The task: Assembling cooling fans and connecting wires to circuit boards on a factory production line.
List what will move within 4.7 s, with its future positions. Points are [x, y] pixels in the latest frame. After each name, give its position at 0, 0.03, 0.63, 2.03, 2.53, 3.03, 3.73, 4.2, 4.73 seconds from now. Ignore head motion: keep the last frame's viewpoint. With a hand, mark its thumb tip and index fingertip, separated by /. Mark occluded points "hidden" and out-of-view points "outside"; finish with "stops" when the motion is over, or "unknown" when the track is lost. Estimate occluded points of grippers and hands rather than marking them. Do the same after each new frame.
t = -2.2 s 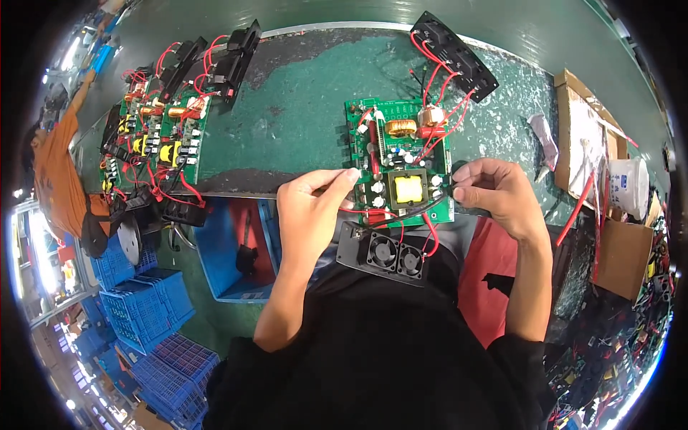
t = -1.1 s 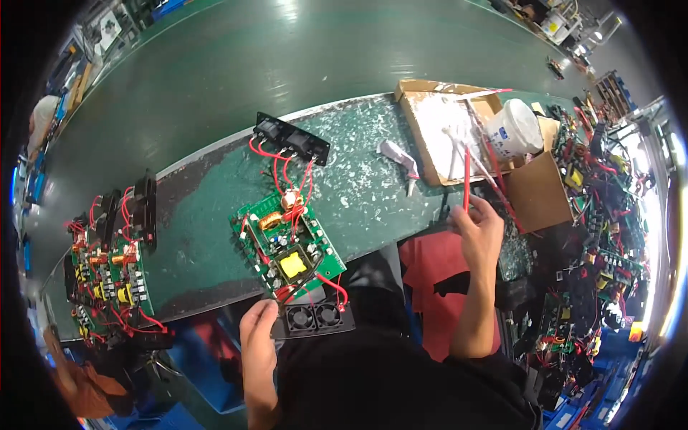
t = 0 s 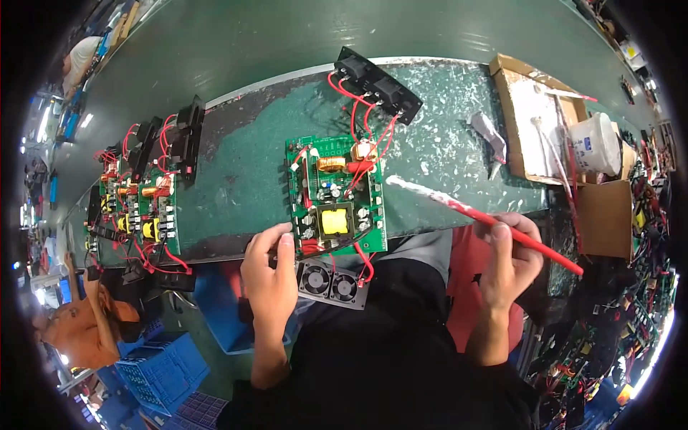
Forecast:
red-handled brush with white tip: [484, 218] [480, 220] [471, 229] [468, 260] [491, 243] [333, 242] [305, 227] [276, 216] [276, 214]
left hand: [286, 237]/[286, 230] [286, 238]/[286, 230] [286, 242]/[286, 236] [287, 245]/[286, 240] [295, 255]/[293, 251] [317, 263]/[317, 257] stops
right hand: [504, 223]/[503, 216] [500, 223]/[499, 217] [489, 233]/[489, 226] [484, 267]/[486, 260] [513, 259]/[521, 250] [346, 246]/[344, 229] [342, 220]/[339, 197] [328, 205]/[323, 176] [330, 201]/[315, 184]

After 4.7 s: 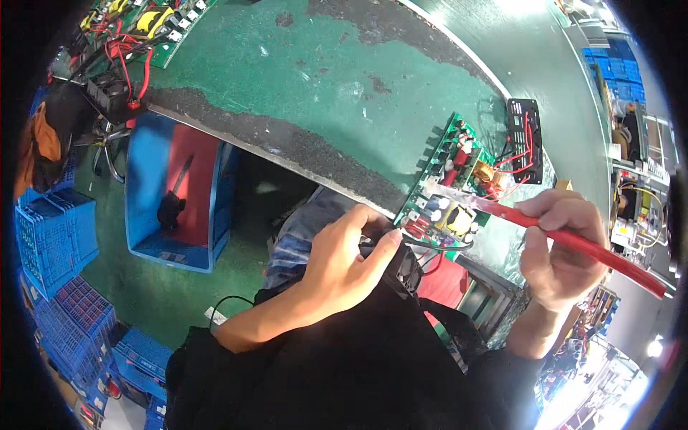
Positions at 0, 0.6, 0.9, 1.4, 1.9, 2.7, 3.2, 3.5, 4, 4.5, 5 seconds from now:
black dual cooling fan panel: [403, 273] [403, 273] [403, 273] [403, 273] [407, 263] [409, 251] [410, 243] [410, 243] [410, 243] [416, 269] [413, 265]
red-handled brush with white tip: [548, 228] [544, 219] [597, 251] [536, 268] stops
left hand: [399, 234]/[385, 226] [398, 236]/[386, 226] [373, 227]/[371, 225] [366, 200]/[370, 190] [413, 222]/[410, 211] [422, 274]/[439, 263] [430, 276]/[433, 271] [429, 268]/[423, 264] [409, 246]/[415, 233] [403, 264]/[406, 254] [399, 259]/[399, 252]
right hand: [531, 227]/[549, 217] [527, 216]/[540, 208] [596, 270]/[603, 269] [546, 266]/[557, 250] [431, 240]/[449, 241] [441, 274]/[432, 277] [420, 278]/[438, 275] [419, 273]/[437, 276] [443, 257]/[451, 259] [439, 240]/[445, 239] [441, 243]/[444, 237]

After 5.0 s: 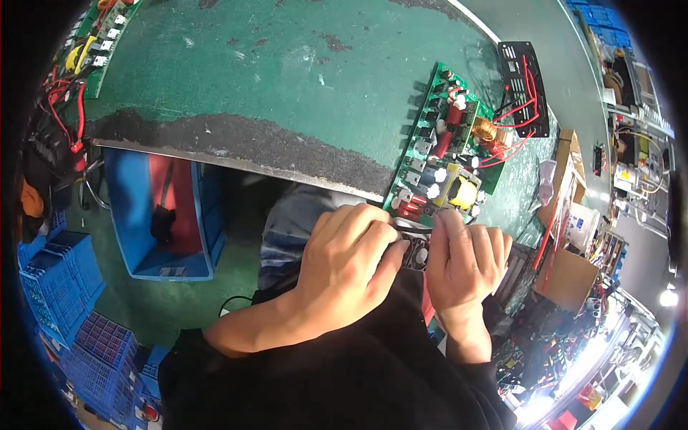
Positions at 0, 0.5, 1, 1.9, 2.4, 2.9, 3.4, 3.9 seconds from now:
black dual cooling fan panel: [414, 252] [406, 247] [382, 234] [358, 233] [400, 244] stops
left hand: [397, 245]/[395, 239] [389, 241]/[381, 231] [355, 229]/[391, 210] [340, 241]/[358, 215] [423, 273]/[413, 283] [447, 269]/[460, 257] [395, 235]/[408, 207] [379, 229]/[361, 197]
right hand: [443, 218]/[445, 213] [442, 228]/[445, 212] [448, 251]/[451, 242] [431, 219]/[421, 206] [469, 254]/[459, 234] [451, 270]/[451, 262] [453, 235]/[466, 235] [443, 220]/[447, 218]

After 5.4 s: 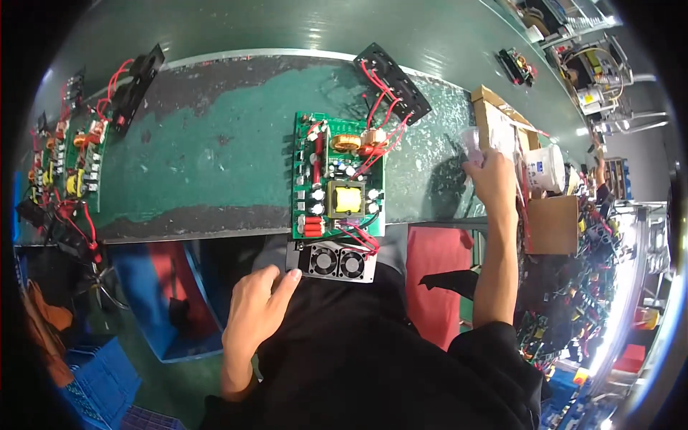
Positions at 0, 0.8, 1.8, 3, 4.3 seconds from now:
green circuit board with red wires and socket panel: [341, 177] [341, 177] [341, 177] [335, 178] [477, 33]
black dual cooling fan panel: [333, 262] [332, 262] [351, 268] [339, 265] [452, 22]
white squeezed glue tube: [473, 150] [413, 257] [385, 278] [490, 172] [447, 164]
left hand: [298, 271]/[278, 286] [346, 250]/[320, 254] [348, 254]/[331, 255] [311, 247]/[294, 238] [143, 284]/[150, 267]
right hand: [470, 160]/[485, 158] [390, 232]/[390, 215] [371, 244]/[365, 220] [486, 166]/[489, 171] [455, 15]/[446, 22]

